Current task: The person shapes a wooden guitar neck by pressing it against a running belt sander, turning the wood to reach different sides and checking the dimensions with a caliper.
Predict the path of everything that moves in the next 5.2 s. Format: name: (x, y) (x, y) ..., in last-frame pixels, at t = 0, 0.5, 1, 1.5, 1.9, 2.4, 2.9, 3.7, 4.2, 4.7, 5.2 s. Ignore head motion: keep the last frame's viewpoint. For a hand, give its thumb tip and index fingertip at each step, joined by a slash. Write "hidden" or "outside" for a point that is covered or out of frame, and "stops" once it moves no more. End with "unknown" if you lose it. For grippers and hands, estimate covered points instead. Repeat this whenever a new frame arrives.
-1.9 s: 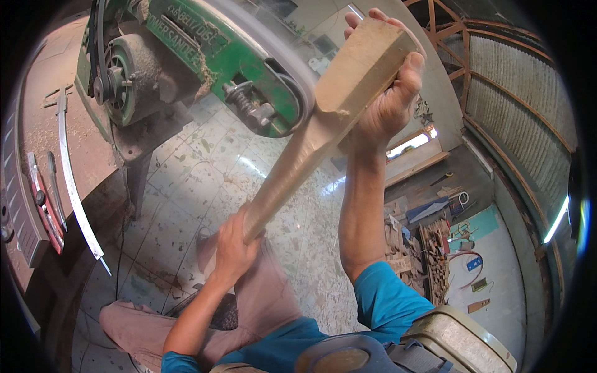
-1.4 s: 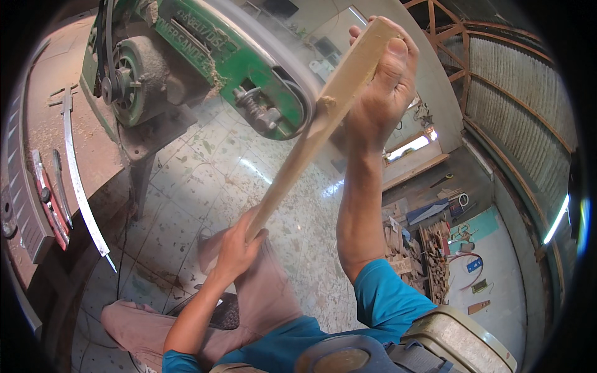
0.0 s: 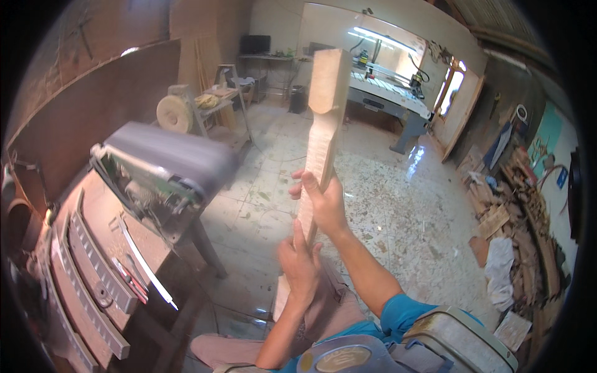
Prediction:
pale wooden guitar neck with blue vine inlay: (316, 173) (369, 147) (389, 166) (294, 112) (236, 116) (224, 128) (228, 133) (224, 136) (222, 136) (219, 133) (219, 138)
left hand: (317, 246)/(293, 222) (307, 196)/(328, 147) (322, 226)/(298, 208) (302, 220)/(268, 211) (287, 207)/(259, 197) (281, 212)/(269, 188) (280, 216)/(280, 192) (275, 223)/(285, 196) (269, 223)/(290, 193) (289, 210)/(277, 191) (283, 218)/(280, 190)
right hand: (309, 170)/(303, 153) (398, 162)/(361, 160) (383, 161)/(386, 144) (329, 68)/(278, 62) (215, 62)/(207, 72) (188, 72)/(196, 84) (194, 75)/(198, 92) (188, 74)/(191, 89) (182, 81)/(185, 69) (189, 62)/(165, 74) (177, 75)/(171, 80)

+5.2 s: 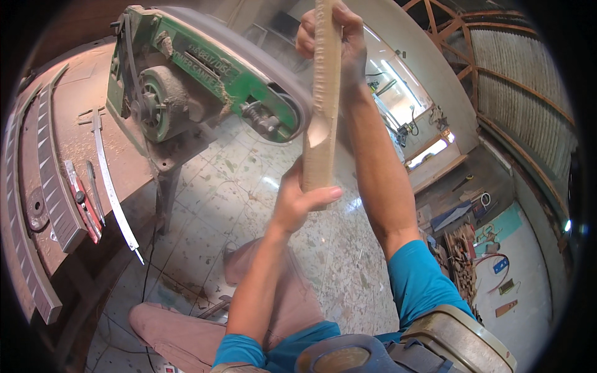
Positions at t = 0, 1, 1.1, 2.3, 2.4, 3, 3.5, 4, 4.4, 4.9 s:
pale wooden guitar neck with blue vine inlay: (326, 82) (318, 79) (318, 79) (326, 83) (327, 84) (320, 84) (330, 83) (346, 160) (332, 161) hidden
left hand: (338, 190)/(326, 162) (317, 190)/(327, 173) (321, 190)/(325, 172) (333, 188)/(318, 160) (332, 189)/(318, 165) (320, 190)/(320, 170) (299, 176)/(310, 176) (293, 253)/(270, 236) (279, 283)/(245, 267) (153, 370)/outside
right hand: (341, 4)/outside (320, 12)/(315, 14) (323, 11)/(311, 14) (348, 11)/(316, 9) (346, 11)/(318, 11) (331, 8)/(314, 9) (338, 42)/(339, 52) (386, 143)/(345, 124) (435, 180)/(337, 127) (99, 197)/(101, 214)

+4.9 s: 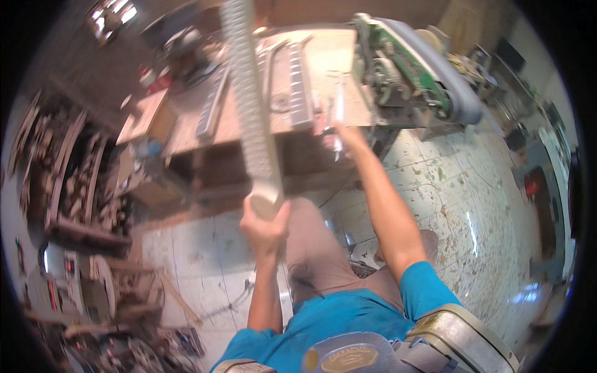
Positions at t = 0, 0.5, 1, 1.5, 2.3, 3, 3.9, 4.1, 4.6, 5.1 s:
pale wooden guitar neck with blue vine inlay: (250, 98) (274, 101) (295, 108) (327, 111) (320, 116) (193, 138) (220, 122) (212, 119) (188, 128) (193, 125)
long steel caliper: (340, 110) (367, 88) (389, 141) (359, 174) (370, 175) (375, 196) (382, 205) (384, 203) stops
left hand: (288, 201)/(266, 192) (297, 201)/(281, 189) (316, 213)/(313, 185) (329, 223)/(330, 194) (322, 230)/(327, 193) (298, 238)/(309, 204) stops
right hand: (332, 119)/(328, 130) (372, 147)/(365, 154) (386, 155)/(383, 142) (356, 178)/(348, 173) (355, 184)/(358, 177) (335, 208)/(349, 195) (339, 217)/(318, 201) (342, 209)/(328, 188) stops

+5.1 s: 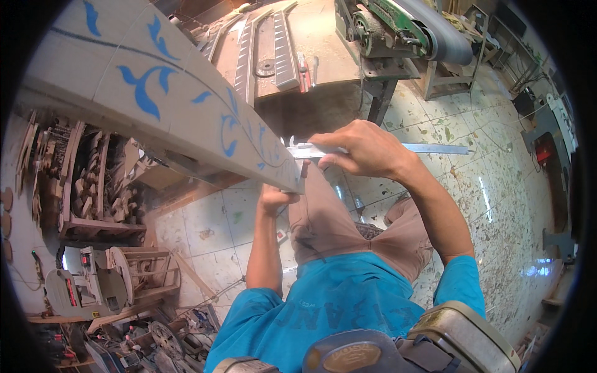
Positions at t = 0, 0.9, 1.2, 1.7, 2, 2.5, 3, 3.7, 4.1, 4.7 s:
pale wooden guitar neck with blue vine inlay: (177, 103) (257, 51) (258, 45) (380, 8) (504, 37) (493, 26) (479, 11) outside (468, 18) (470, 23)
long steel caliper: (373, 148) (348, 69) (341, 73) (332, 76) stops
left hand: (289, 199)/(300, 162) (295, 141)/(274, 127) (290, 128)/(270, 120) (385, 127)/(349, 87) (467, 157)/(458, 117) (476, 127)/(459, 108) (474, 124)/(469, 117) (469, 123)/(470, 113) (470, 124)/(472, 118) (476, 125)/(473, 120)
right hand: (328, 162)/(312, 143) (342, 63)/(339, 55) (323, 54)/(326, 47) outside unknown

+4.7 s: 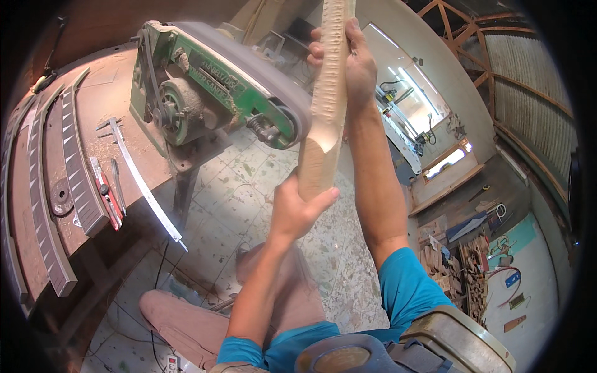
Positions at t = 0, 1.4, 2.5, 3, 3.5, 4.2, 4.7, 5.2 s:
pale wooden guitar neck with blue vine inlay: (331, 82) (321, 90) (337, 201) (305, 198) (304, 180) (298, 164) (302, 166) (304, 169)
left hand: (336, 191)/(321, 180) (321, 192)/(322, 183) (300, 218)/(299, 179) (279, 230)/(276, 217) (279, 220)/(272, 205) (276, 213)/(281, 197) (278, 215)/(287, 199) (281, 218)/(292, 207)
right hand: (358, 24)/(324, 24) (331, 17)/(323, 7) (326, 162)/(321, 163) (381, 162)/(355, 151) (385, 98)/(364, 76) (358, 76)/(346, 58) (338, 73)/(346, 62) (330, 69)/(348, 73)

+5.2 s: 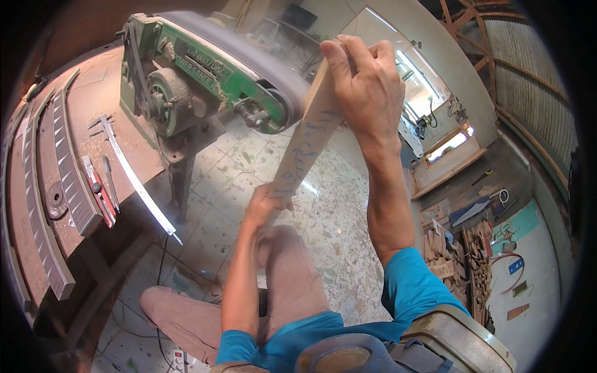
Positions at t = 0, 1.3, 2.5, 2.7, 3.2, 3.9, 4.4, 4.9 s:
left hand: (279, 206)/(291, 193) (292, 202)/(281, 193) (296, 207)/(293, 199) (298, 208)/(296, 200) (303, 207)/(300, 194) stops
right hand: (322, 46)/(342, 50) (372, 43)/(334, 27) (322, 33)/(333, 28) (319, 34)/(335, 32) (323, 27)/(320, 23) (340, 27)/(315, 19) (327, 24)/(319, 22) (341, 28)/(320, 18)

